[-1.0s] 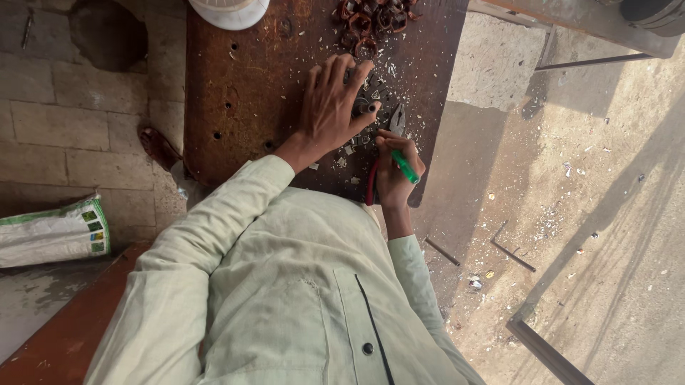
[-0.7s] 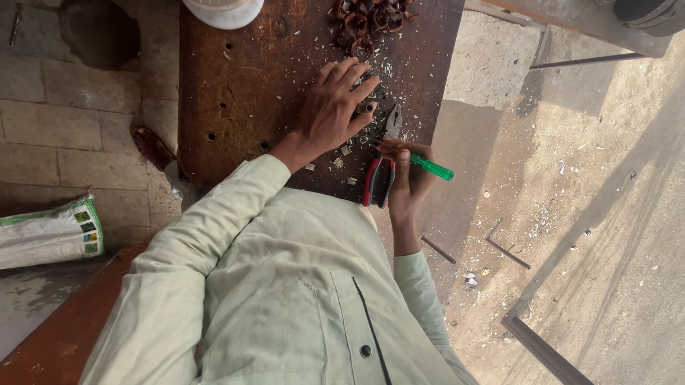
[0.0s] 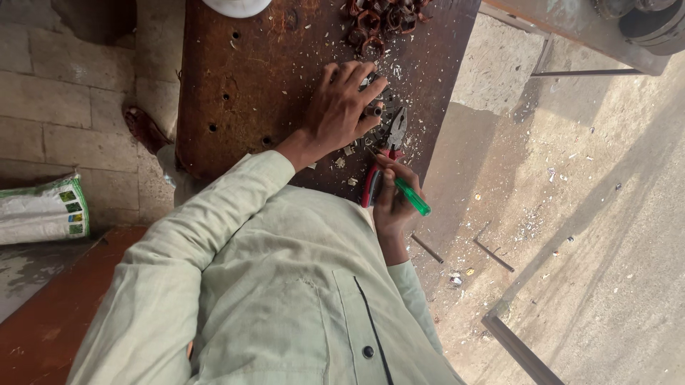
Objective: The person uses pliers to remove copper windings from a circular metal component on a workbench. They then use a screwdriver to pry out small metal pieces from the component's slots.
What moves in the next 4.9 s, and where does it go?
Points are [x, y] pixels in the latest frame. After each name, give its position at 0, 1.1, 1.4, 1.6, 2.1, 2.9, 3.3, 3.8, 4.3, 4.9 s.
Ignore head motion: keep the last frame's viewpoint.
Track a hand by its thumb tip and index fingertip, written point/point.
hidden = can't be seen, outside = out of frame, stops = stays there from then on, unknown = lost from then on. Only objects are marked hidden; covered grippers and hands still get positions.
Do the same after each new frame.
green-handled screwdriver: [405, 190] [410, 176] [416, 185] [413, 181] [410, 182] [410, 181] [407, 180] [418, 178] [406, 182] [408, 175]
right hand: [388, 168]/[387, 163] [394, 157]/[390, 154] [404, 168]/[400, 161] [400, 166]/[395, 161] [395, 165]/[392, 160] [396, 165]/[393, 159] [392, 161]/[390, 156] [404, 162]/[398, 158] [388, 164]/[384, 163] [391, 154]/[384, 151]

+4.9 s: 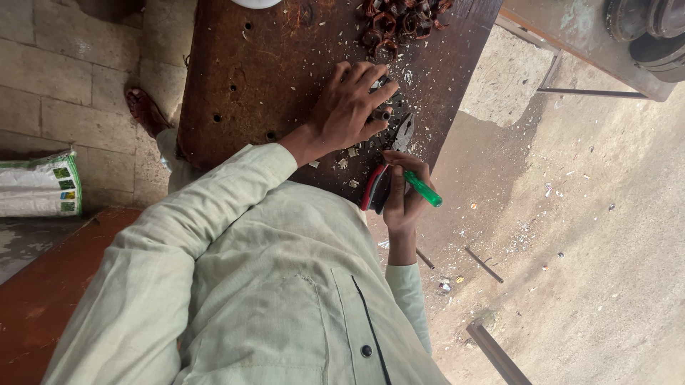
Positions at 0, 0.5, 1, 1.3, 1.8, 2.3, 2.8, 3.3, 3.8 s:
green-handled screwdriver: [414, 182] [410, 159] [408, 181] [411, 176] [403, 183] [396, 189] [397, 195] stops
right hand: [399, 159]/[393, 155] [396, 153]/[389, 148] [393, 163]/[386, 159] [394, 159]/[387, 155] [390, 161]/[384, 159] [382, 164]/[378, 161] [383, 167]/[381, 164] stops

